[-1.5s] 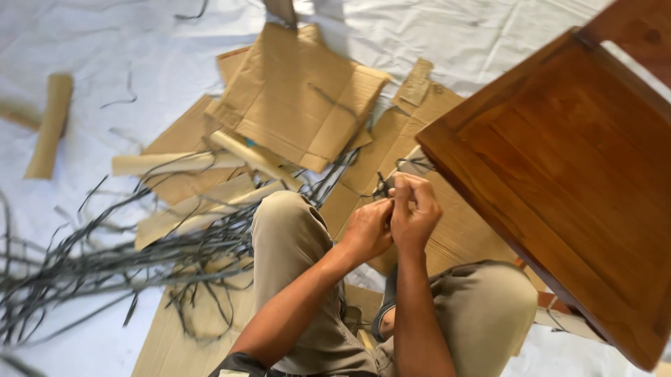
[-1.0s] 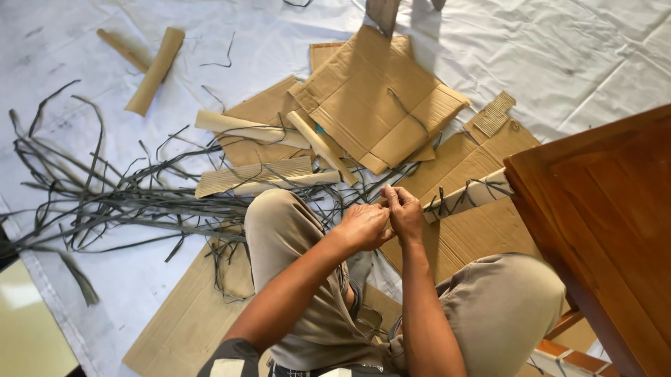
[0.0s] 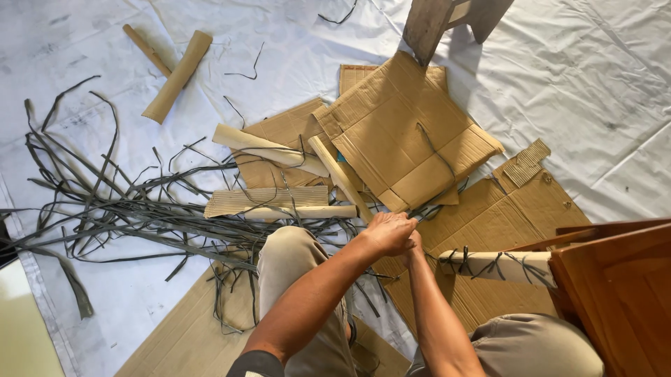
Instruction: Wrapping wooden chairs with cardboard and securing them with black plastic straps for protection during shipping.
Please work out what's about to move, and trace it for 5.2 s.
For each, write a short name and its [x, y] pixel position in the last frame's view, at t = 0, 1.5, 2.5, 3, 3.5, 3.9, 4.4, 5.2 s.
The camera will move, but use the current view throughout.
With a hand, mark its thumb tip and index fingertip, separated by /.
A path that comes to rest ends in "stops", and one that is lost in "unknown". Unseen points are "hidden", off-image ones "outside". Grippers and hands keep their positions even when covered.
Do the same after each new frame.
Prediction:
large creased brown cardboard sheet: [407, 131] [408, 129] [356, 168] [335, 175] [325, 164] [311, 162] [302, 207] [354, 197]
left hand: [413, 242]/[406, 230] [391, 222]/[377, 211] [324, 214]/[322, 209] [293, 222]/[289, 214] [292, 220]/[302, 211] [333, 232]/[324, 225] [298, 234]/[285, 212] [346, 261]/[341, 245]
right hand: [398, 230]/[397, 225] [413, 196]/[415, 195] [402, 227]/[407, 229] [406, 233]/[421, 243] [388, 236]/[389, 240] [350, 256]/[348, 263] [419, 241]/[387, 229] [396, 233]/[395, 221]

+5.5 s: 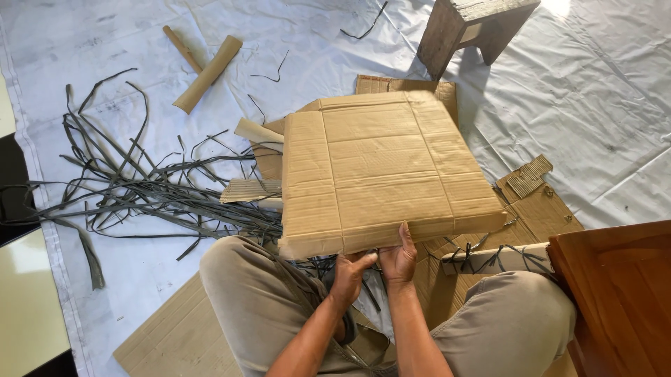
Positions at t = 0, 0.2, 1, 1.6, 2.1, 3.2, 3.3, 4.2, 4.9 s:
large creased brown cardboard sheet: [383, 173] [381, 160] [446, 150] outside outside outside outside outside outside
left hand: [374, 253]/[366, 232] [341, 229]/[339, 219] [351, 226]/[348, 212] [452, 261]/[455, 261] [565, 362]/[569, 345] [621, 370]/[594, 369] [626, 372]/[596, 369] [589, 340]/[565, 351] outside
right hand: [403, 228]/[404, 217] [391, 231]/[394, 218] [435, 266]/[452, 253] [531, 366]/[528, 352] outside outside outside outside outside

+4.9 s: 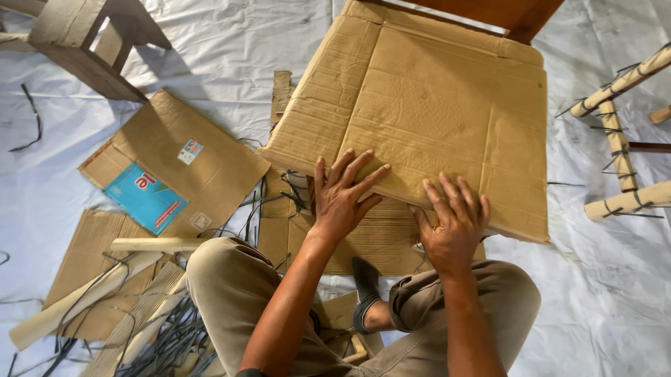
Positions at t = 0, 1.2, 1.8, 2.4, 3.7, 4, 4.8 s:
large creased brown cardboard sheet: [425, 117] [214, 189] stops
left hand: [384, 195]/[390, 168] [273, 274]/[275, 268] [245, 283]/[238, 283] [260, 273]/[254, 272] [227, 291]/[222, 291] [236, 278]/[238, 275] [204, 274]/[214, 268]
right hand: [410, 208]/[423, 182] [252, 280]/[252, 273] [265, 282]/[267, 279] [267, 282]/[269, 279] [285, 261]/[278, 253] [253, 261]/[249, 260] [278, 273]/[278, 268]

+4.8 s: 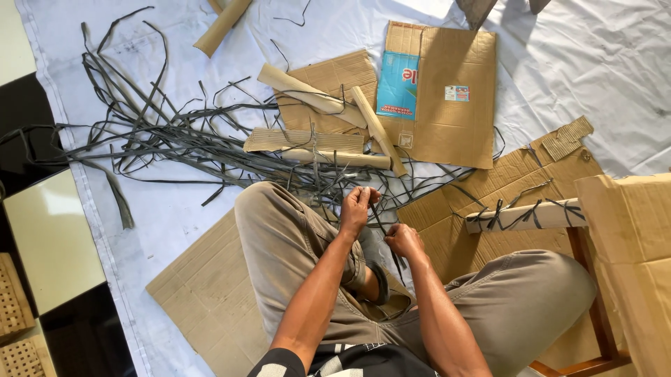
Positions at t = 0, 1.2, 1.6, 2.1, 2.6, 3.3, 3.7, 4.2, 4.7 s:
black plastic strap: [382, 226] [395, 210] [382, 233] [403, 209] [429, 227] [454, 229] [485, 242] [471, 256] [438, 255]
left hand: [367, 187]/[376, 192] [394, 219]/[401, 209] [353, 184]/[365, 188] [401, 207]/[408, 207] [412, 206]/[420, 216] [440, 287]/[435, 283] [453, 275]/[462, 257] [515, 182]/[520, 179] [520, 192]/[528, 190]
right hand: [385, 240]/[387, 236] [404, 203]/[401, 208] [402, 261]/[405, 256] [405, 215]/[398, 215] [444, 235]/[450, 231] [471, 231]/[461, 233] [493, 249]/[494, 247] [526, 275]/[523, 279] [505, 239]/[523, 238]

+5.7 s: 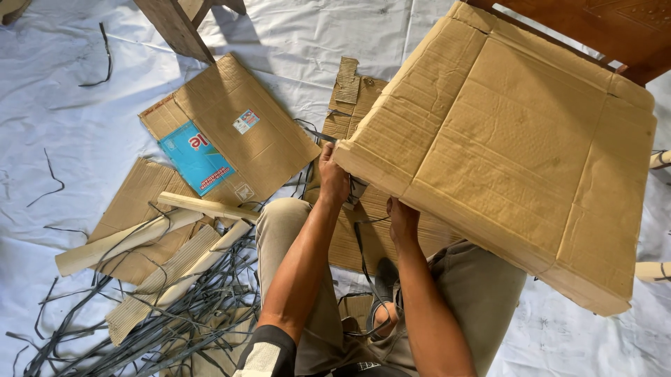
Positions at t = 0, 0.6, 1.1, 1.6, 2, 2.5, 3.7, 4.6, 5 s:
large creased brown cardboard sheet: [508, 147] [507, 159] [520, 154] [532, 148] stops
black plastic strap: [363, 257] [374, 259] [382, 263] [394, 278] [446, 229] [420, 232] [488, 263] [564, 263] [602, 263]
left hand: [339, 145]/[340, 146] [322, 151]/[327, 151] [338, 158]/[340, 159] [341, 181]/[351, 187] [439, 235]/[438, 240] [474, 256]/[471, 261] [425, 230]/[438, 220] [465, 232]/[466, 232] [452, 227]/[454, 226]
right hand: [389, 190]/[391, 190] [421, 203]/[398, 203] [434, 203]/[409, 200] [417, 222]/[417, 219] [451, 229]/[451, 232] [507, 251]/[508, 260] [498, 261]/[491, 264] [575, 273]/[571, 270] [612, 259]/[600, 251]

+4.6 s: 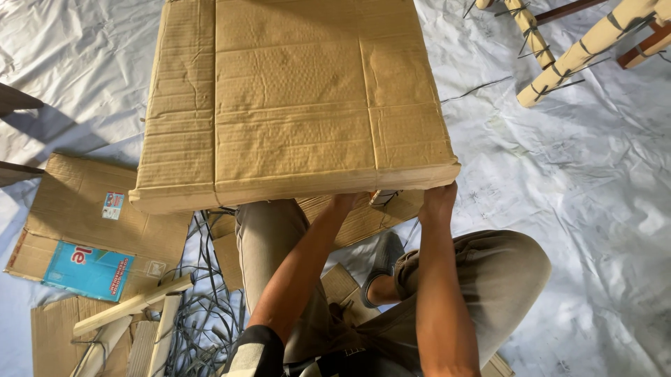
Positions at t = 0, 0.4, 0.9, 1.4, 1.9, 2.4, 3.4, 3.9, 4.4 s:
black plastic strap: [433, 161] [458, 141] [471, 128] [413, 101] [416, 111] [216, 132] [300, 142] [295, 141] [309, 132]
left hand: [355, 187]/[356, 186] [345, 189]/[347, 186] [296, 205]/[296, 194] [208, 239]/[212, 231] [70, 150]/[95, 134] [305, 95]/[318, 78] [425, 129]/[441, 108] [431, 140]/[437, 122] [239, 138]/[242, 128]
right hand: [442, 166]/[441, 164] [453, 139]/[443, 138] [489, 115]/[475, 119] [418, 113]/[420, 108] [419, 115]/[428, 114] [419, 118]/[426, 120] [442, 132]/[432, 123] [440, 124]/[433, 104] [437, 122]/[435, 115]

